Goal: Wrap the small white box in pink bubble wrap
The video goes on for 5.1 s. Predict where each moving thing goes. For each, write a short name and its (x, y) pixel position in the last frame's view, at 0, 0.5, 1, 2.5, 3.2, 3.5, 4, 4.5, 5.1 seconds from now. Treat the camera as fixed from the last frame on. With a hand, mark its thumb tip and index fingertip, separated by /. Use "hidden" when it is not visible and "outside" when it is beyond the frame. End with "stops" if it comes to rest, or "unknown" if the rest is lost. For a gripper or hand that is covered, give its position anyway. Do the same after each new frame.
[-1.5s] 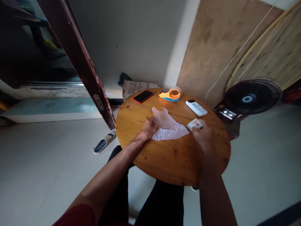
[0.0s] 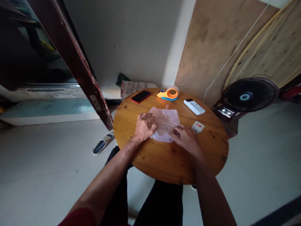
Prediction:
pink bubble wrap sheet: (164, 124) (166, 131) (166, 126) (163, 128) (161, 125) (165, 129) (165, 129) (164, 129) (163, 124)
left hand: (155, 124)/(158, 123) (157, 134)/(158, 134) (155, 138)/(158, 136) (154, 130)/(154, 131) (163, 141)/(164, 127) stops
right hand: (171, 134)/(173, 134) (173, 142)/(172, 131) (179, 132)/(180, 129) (173, 135)/(178, 127) (166, 132)/(163, 127) (176, 128)/(179, 123) (175, 129)/(178, 123) (175, 128)/(175, 122) (164, 131)/(161, 125)

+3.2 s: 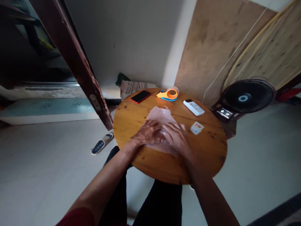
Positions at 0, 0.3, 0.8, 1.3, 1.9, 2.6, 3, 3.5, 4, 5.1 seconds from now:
pink bubble wrap sheet: (160, 126) (164, 129) (164, 129) (163, 129) (162, 124) (162, 127) (163, 128) (164, 128) (164, 128) (167, 131)
small white box: (197, 128) (197, 128) (197, 128) (197, 128) (197, 128) (197, 128) (197, 128) (197, 128) (197, 128) (164, 124)
right hand: (166, 132)/(163, 127) (175, 129)/(178, 123) (174, 129)/(178, 124) (175, 129)/(174, 122) (164, 131)/(161, 126) (167, 130)/(167, 123) (168, 129)/(169, 122) (170, 128)/(172, 122) (172, 126)/(176, 119) unknown

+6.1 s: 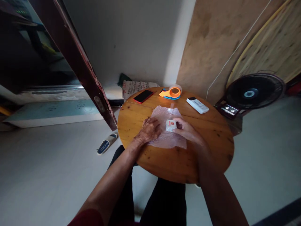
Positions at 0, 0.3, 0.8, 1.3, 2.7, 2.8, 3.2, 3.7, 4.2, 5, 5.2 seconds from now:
pink bubble wrap sheet: (166, 129) (166, 129) (166, 128) (167, 129) (172, 121) (171, 121) (169, 121) (169, 122) (168, 122) (166, 122) (165, 122)
left hand: (160, 130)/(161, 125) (160, 130)/(161, 124) (160, 130)/(162, 125) (158, 128)/(161, 124) (165, 121)/(164, 122) (165, 121)/(164, 122) (170, 122)/(166, 121) unknown
right hand: (173, 130)/(170, 121) (172, 130)/(170, 122) (171, 130)/(169, 122) (171, 130)/(170, 117) (186, 115)/(176, 115) (180, 118)/(176, 115) (176, 121)/(176, 122) (175, 123)/(175, 124) (175, 121)/(175, 121) (169, 125)/(168, 126) (170, 125)/(168, 126)

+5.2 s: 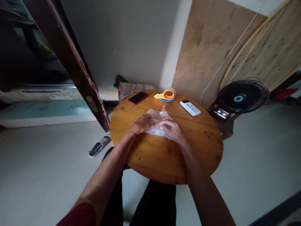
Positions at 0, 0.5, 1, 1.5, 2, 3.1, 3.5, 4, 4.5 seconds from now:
pink bubble wrap sheet: (158, 123) (156, 122) (156, 122) (160, 121) (163, 122) (167, 124) (166, 123) (164, 120) (162, 122)
left hand: (155, 124)/(153, 123) (151, 126)/(146, 120) (154, 125)/(151, 121) (160, 122)/(154, 117) (161, 126)/(163, 127) (164, 128)/(166, 126) (164, 129)/(167, 127) (165, 129)/(167, 127) (160, 127)/(162, 123)
right hand: (162, 126)/(160, 127) (162, 127)/(160, 126) (162, 127)/(160, 127) (161, 126)/(160, 127) (164, 127)/(161, 126) (172, 129)/(174, 131) (170, 125)/(172, 124) (167, 122)/(169, 118) (166, 128)/(165, 116)

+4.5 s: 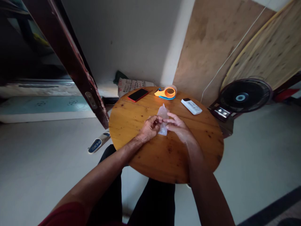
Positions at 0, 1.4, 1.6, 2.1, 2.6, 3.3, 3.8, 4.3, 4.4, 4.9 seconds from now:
left hand: (160, 125)/(162, 122) (160, 125)/(161, 125) (161, 127)/(161, 126) (162, 130)/(164, 125) (161, 130)/(164, 125) (162, 131)/(166, 126) (162, 132)/(167, 126) (162, 130)/(167, 124) (161, 129)/(166, 123) (159, 126)/(155, 116)
right hand: (166, 127)/(166, 114) (169, 123)/(168, 117) (167, 124)/(165, 119) (170, 125)/(164, 121) (171, 119)/(171, 115) (171, 119)/(171, 117) (164, 118)/(166, 119) (165, 116)/(165, 115) (165, 116)/(165, 114) (163, 121)/(163, 120)

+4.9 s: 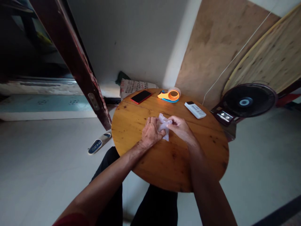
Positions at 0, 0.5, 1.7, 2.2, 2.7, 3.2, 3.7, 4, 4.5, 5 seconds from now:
pink bubble wrap sheet: (164, 127) (164, 132) (163, 132) stops
left hand: (163, 130)/(159, 119) (162, 132)/(164, 129) (165, 130)/(162, 129) (163, 129)/(163, 128) (160, 133)/(163, 124) (160, 132)/(164, 123) (161, 133)/(165, 123) (161, 133)/(164, 125) stops
right hand: (167, 125)/(168, 125) (168, 132)/(167, 132) (169, 126)/(168, 132) (164, 130)/(163, 130) (167, 126)/(167, 123) (167, 127)/(164, 125) (167, 125)/(164, 126) (165, 126)/(161, 126) (169, 123)/(168, 118) (165, 125)/(165, 121)

